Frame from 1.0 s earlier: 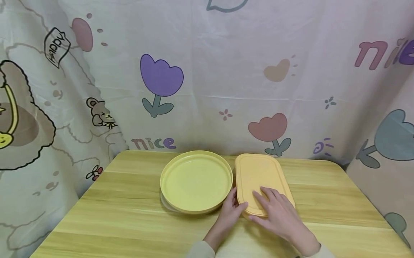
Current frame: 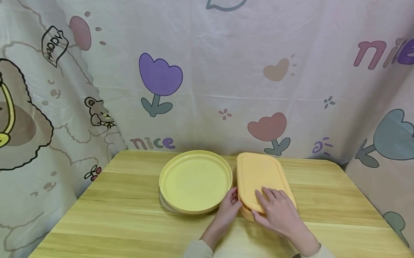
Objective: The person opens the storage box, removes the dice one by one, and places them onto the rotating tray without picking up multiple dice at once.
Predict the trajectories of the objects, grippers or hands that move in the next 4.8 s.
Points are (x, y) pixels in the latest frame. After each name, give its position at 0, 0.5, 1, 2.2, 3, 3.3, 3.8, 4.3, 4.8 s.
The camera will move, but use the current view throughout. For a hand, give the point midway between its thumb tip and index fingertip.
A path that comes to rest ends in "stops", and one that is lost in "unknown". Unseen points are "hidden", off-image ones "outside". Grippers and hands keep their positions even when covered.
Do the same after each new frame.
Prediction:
orange rectangular box lid: (265, 181) (265, 180) (266, 177) (293, 166) (320, 172) (319, 183) (314, 189) (308, 192) (307, 192)
right hand: (252, 202) (259, 200) (266, 197) (307, 189) (341, 186) (341, 196) (340, 207) (349, 203) (332, 199)

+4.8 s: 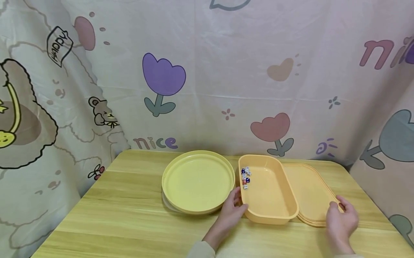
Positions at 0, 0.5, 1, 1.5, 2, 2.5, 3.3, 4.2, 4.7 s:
left hand: (241, 197) (236, 203) (222, 199) (189, 207) (187, 215) stops
right hand: (337, 200) (325, 199) (313, 199) (305, 199) (303, 199) (300, 193) (263, 161) (243, 174) (244, 187)

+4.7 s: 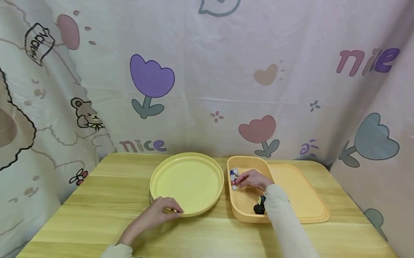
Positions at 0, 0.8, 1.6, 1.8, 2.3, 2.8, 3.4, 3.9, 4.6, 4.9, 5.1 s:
white die: (234, 188) (234, 187) (237, 183) (237, 180) (241, 170) (240, 162) (228, 169) (212, 179) (203, 185) stops
right hand: (233, 187) (232, 189) (234, 185) (235, 183) (239, 171) (238, 165) (225, 171) (208, 182) (199, 188) stops

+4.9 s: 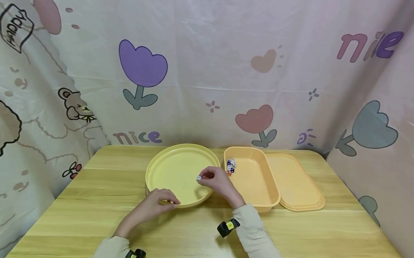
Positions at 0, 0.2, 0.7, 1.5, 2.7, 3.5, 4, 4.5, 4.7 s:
white die: (199, 178) (199, 179) (197, 184) (199, 192) stops
right hand: (195, 181) (195, 181) (193, 180) (195, 176) (221, 151) (229, 171) (228, 175) stops

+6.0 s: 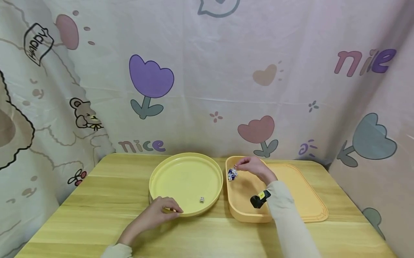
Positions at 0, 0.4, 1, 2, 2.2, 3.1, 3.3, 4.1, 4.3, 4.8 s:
red die: (235, 167) (231, 164) (226, 173) (210, 184) (210, 185) (208, 187) (205, 192) stops
right hand: (232, 169) (226, 168) (221, 177) (206, 188) (205, 188) (204, 188) (204, 187) (207, 183) (214, 173) (225, 165)

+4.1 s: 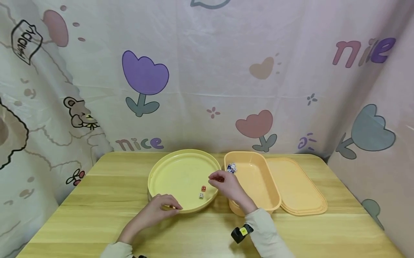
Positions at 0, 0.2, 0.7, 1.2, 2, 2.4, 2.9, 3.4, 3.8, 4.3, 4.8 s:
right hand: (205, 181) (212, 170) (224, 161) (226, 168) (227, 176) (226, 176) (226, 178) (227, 178) (227, 177) (229, 176) (230, 174)

